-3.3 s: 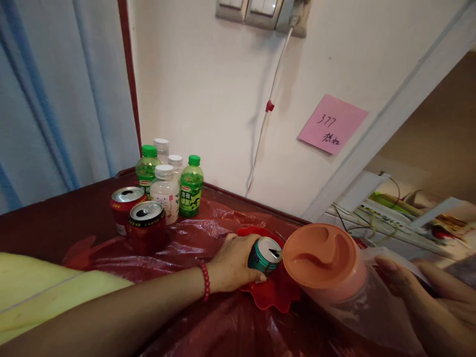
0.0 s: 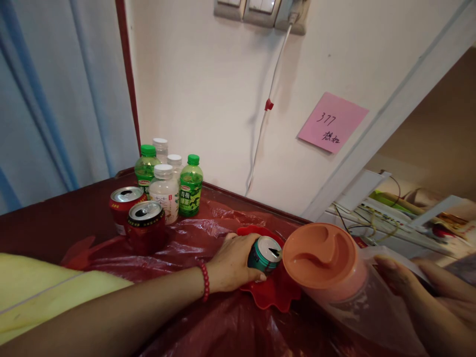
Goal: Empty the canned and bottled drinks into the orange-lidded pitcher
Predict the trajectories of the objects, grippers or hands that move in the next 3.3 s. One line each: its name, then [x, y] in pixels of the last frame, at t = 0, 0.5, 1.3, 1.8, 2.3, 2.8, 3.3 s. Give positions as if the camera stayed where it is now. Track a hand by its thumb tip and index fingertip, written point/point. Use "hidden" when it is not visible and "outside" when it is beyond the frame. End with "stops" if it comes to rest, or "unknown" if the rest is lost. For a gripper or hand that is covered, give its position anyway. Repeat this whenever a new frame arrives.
clear pitcher with orange lid: [346, 290] [341, 288] [352, 272] [348, 255] [339, 249] stops
left hand: [267, 285]/[266, 247] [266, 284]/[267, 246] [260, 271]/[267, 244] [262, 265]/[263, 237] [266, 264]/[265, 237] [261, 262]/[258, 233] [259, 256]/[257, 221]
right hand: [377, 259]/[382, 267] [374, 257]/[379, 266] [436, 249]/[416, 281] [434, 249]/[406, 272] [420, 252]/[393, 272] [408, 257]/[384, 269] [421, 258]/[401, 255]

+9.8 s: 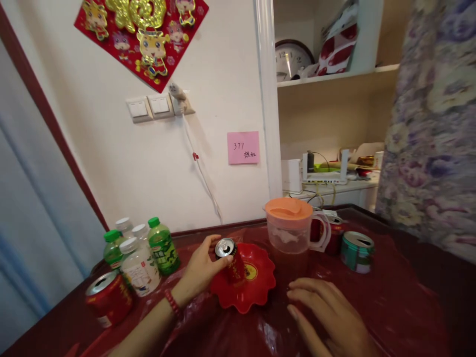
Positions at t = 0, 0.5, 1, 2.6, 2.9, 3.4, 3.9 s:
clear pitcher with orange lid: [289, 237] [289, 237] [289, 237] [289, 234] [288, 235] [279, 249] [273, 259]
left hand: [231, 256]/[223, 239] [236, 265]/[229, 246] [230, 263]/[226, 244] [231, 264]/[228, 243] [233, 268]/[229, 243] [233, 274]/[229, 249] [238, 281]/[232, 254]
right hand: [303, 304]/[292, 300] [295, 302]/[287, 299] [345, 186]/[341, 188] [327, 206]/[327, 226] [327, 201]/[338, 225] [309, 206]/[329, 226] [292, 215]/[303, 228]

